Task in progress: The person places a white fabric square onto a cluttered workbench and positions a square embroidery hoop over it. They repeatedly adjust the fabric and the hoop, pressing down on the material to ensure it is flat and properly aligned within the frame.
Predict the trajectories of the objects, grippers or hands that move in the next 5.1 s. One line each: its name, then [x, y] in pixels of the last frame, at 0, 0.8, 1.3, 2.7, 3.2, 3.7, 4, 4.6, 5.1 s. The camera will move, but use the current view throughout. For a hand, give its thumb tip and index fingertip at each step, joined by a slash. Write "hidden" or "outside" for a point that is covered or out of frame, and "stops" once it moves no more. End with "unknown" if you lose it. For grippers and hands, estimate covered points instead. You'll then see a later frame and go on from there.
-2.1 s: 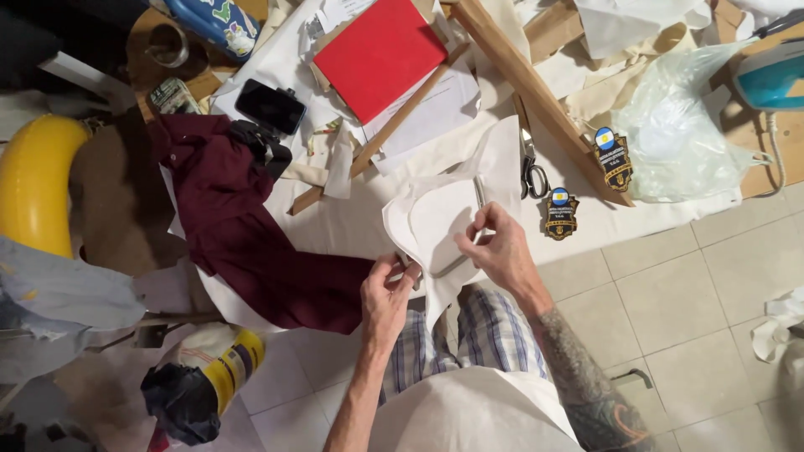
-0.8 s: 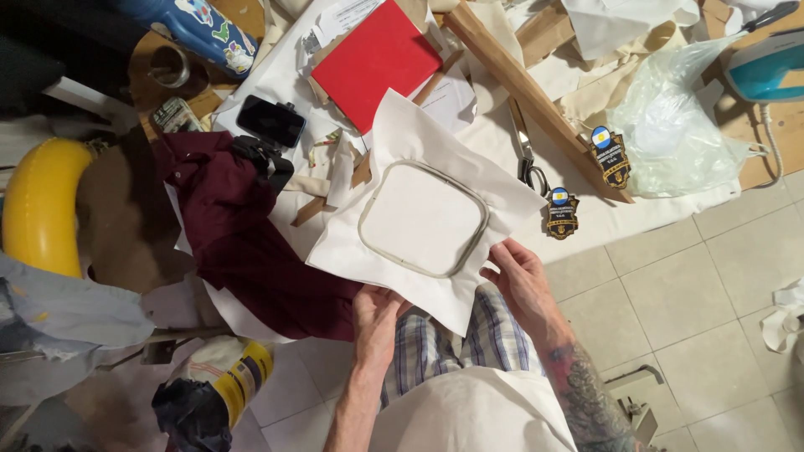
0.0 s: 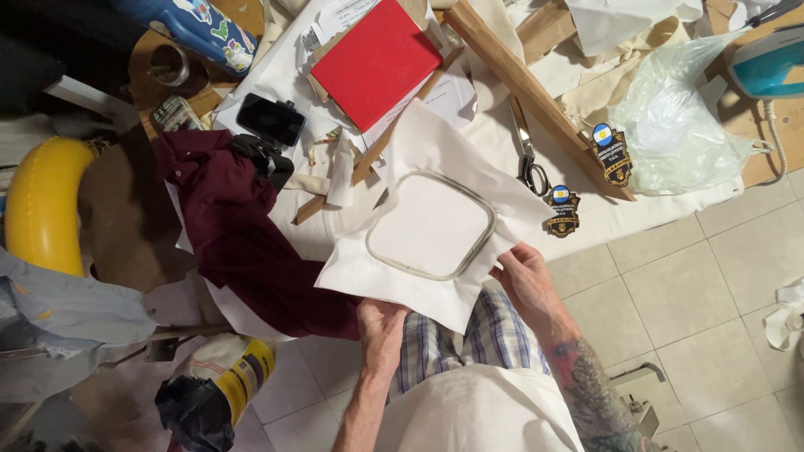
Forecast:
embroidery hoop with white fabric: [430, 226] [433, 230] [439, 215] [441, 212] [437, 211] [438, 216] stops
left hand: [418, 295]/[413, 281] [439, 279]/[427, 274] [474, 232]/[458, 198] [473, 230]/[444, 184] [471, 234]/[431, 184] [468, 234]/[428, 183] [469, 232]/[429, 183] [466, 233]/[418, 187] [469, 236]/[427, 195]
right hand: [493, 246]/[482, 241] [487, 231]/[485, 231] [474, 187]/[488, 184] [474, 199]/[488, 202] [456, 179]/[446, 158] [451, 182]/[456, 178] [457, 182]/[464, 179] [441, 182]/[441, 179] [439, 187]/[438, 189]

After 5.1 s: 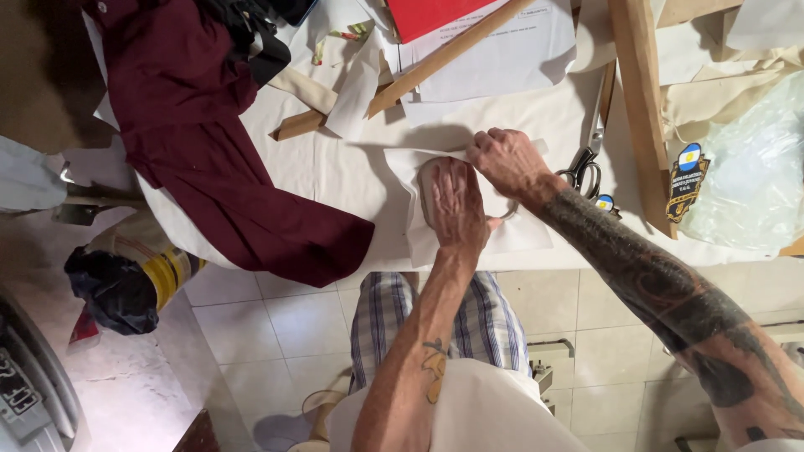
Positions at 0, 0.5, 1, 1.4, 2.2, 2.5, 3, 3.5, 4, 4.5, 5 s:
embroidery hoop with white fabric: [467, 195] [483, 192] [478, 194] [478, 194] [478, 191] [473, 197] [473, 197] [471, 196] [473, 200] [471, 198] [481, 196]
left hand: [494, 225]/[465, 164] [490, 238]/[480, 161] [486, 239]/[470, 163] [481, 237]/[466, 160] [482, 204]/[486, 158] [495, 232]/[495, 169] [502, 240]/[491, 172] [496, 241]/[490, 184] [495, 248]/[499, 169] [499, 226]/[501, 174] [480, 228]/[511, 178]
right hand: [482, 158]/[481, 161] [518, 170]/[526, 167] [470, 155]/[477, 143] [480, 155]/[477, 151] [511, 162]/[524, 160] [510, 176]/[531, 171] [515, 174]/[520, 150] [518, 169]/[516, 160] [514, 169]/[527, 159] [518, 175]/[532, 179] [527, 208]/[546, 214]

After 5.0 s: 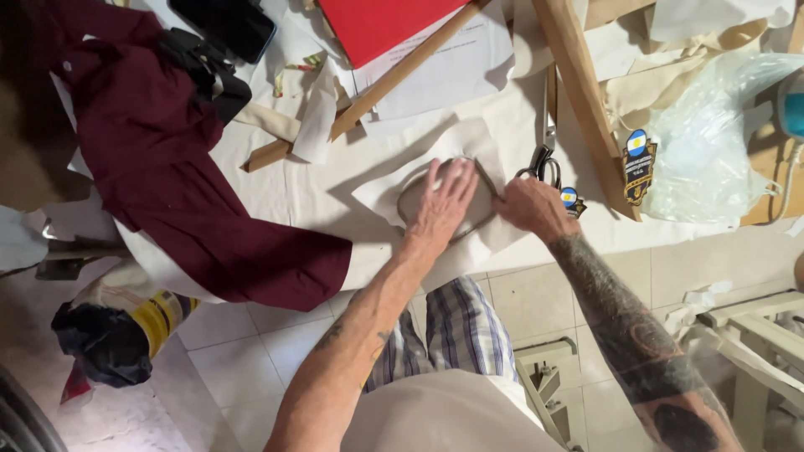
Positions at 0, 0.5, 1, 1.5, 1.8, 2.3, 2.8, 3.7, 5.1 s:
left hand: [450, 232]/[472, 180] [466, 232]/[456, 175] [465, 218]/[460, 166] [464, 203]/[461, 170] [470, 195]/[475, 171] [449, 208]/[457, 172] [443, 229]/[446, 170] [450, 190]/[459, 167] [477, 237]/[458, 165]
right hand: [492, 208]/[513, 211] [476, 171]/[495, 167] [467, 167]/[491, 161] [476, 169]/[489, 170] [485, 172]/[502, 185] [499, 171]/[499, 136] [487, 171]/[494, 171] [485, 205]/[504, 214] [472, 165]/[475, 149]

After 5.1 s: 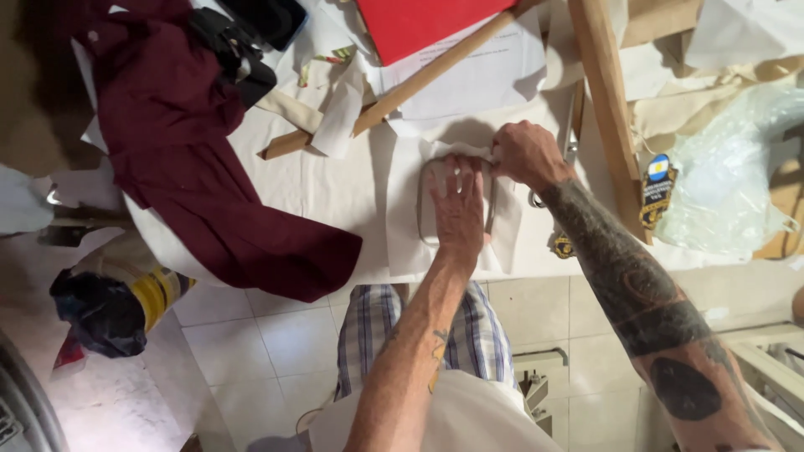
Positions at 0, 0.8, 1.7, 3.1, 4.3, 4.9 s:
embroidery hoop with white fabric: [456, 201] [459, 201] [469, 193] [462, 220] [480, 267] [486, 260]
left hand: [487, 245]/[477, 171] [488, 233]/[478, 167] [504, 218]/[492, 156] [463, 261]/[496, 205] [438, 267]/[411, 262] [415, 313]/[378, 310]
right hand: [490, 171]/[494, 156] [490, 170]/[503, 171] [507, 167]/[528, 175] [515, 260]/[510, 252] [537, 290]/[533, 279] [538, 290]/[552, 246]

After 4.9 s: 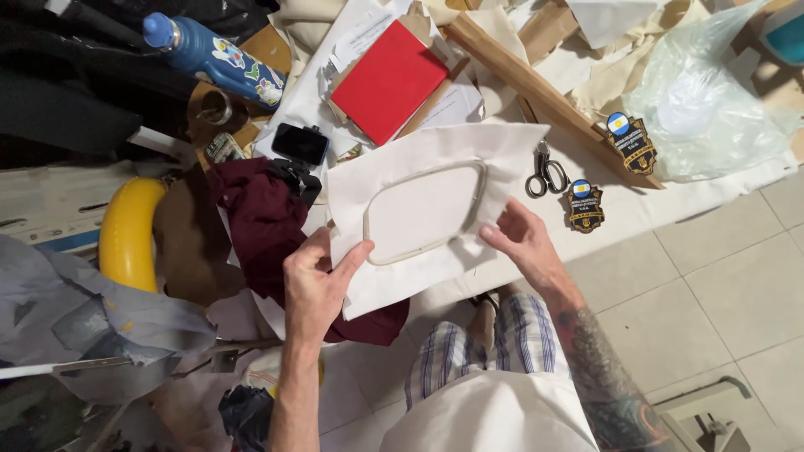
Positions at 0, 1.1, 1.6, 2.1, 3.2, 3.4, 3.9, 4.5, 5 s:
embroidery hoop with white fabric: [425, 211] [441, 210] [434, 186] [442, 191] [452, 228] [453, 232] [440, 247] [432, 253] [442, 255]
left hand: [375, 245]/[357, 253] [391, 250]/[373, 242] [386, 240]/[373, 243] [390, 239]/[378, 240] [397, 255]/[388, 259] [403, 257]/[392, 267] [385, 274]/[372, 285] [379, 275]/[349, 304] [390, 280]/[366, 309]
right hand: [484, 226]/[494, 198] [494, 232]/[502, 212] [477, 223]/[506, 207] [447, 211]/[479, 192] [521, 219]/[509, 215] [520, 219]/[506, 216] [502, 231]/[492, 230] [501, 233]/[487, 234] [500, 236]/[494, 226]

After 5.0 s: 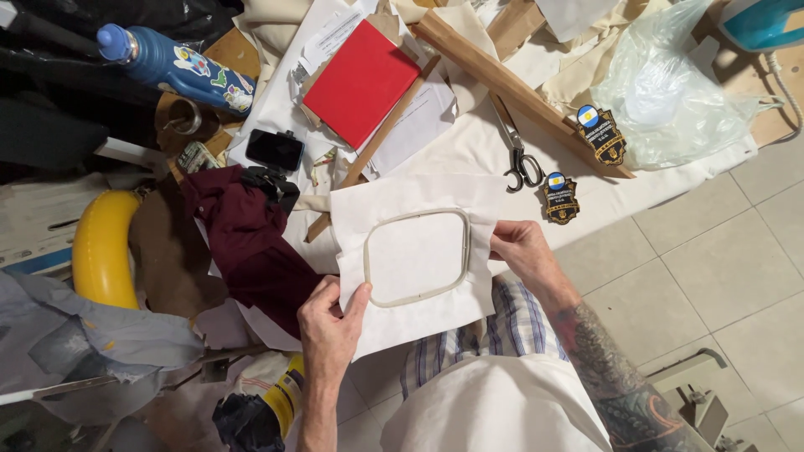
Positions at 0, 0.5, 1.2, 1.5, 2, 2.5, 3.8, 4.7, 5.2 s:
embroidery hoop with white fabric: [417, 257] [419, 260] [422, 261] [423, 257] [423, 260] [424, 275] [459, 257] [440, 247] [445, 249]
left hand: [367, 286]/[344, 317] [369, 289]/[351, 315] [373, 289]/[364, 294] [378, 288]/[370, 293] [389, 278]/[385, 275] [357, 290]/[356, 264] [397, 291]/[390, 288] [387, 222]/[375, 237] [389, 231]/[376, 242]
right hand: [474, 235]/[468, 225] [479, 236]/[465, 231] [476, 236]/[467, 232] [479, 236]/[475, 231] [483, 256]/[469, 243] [509, 279]/[501, 271] [532, 249]/[527, 218] [493, 210]/[495, 206] [501, 214]/[503, 203]

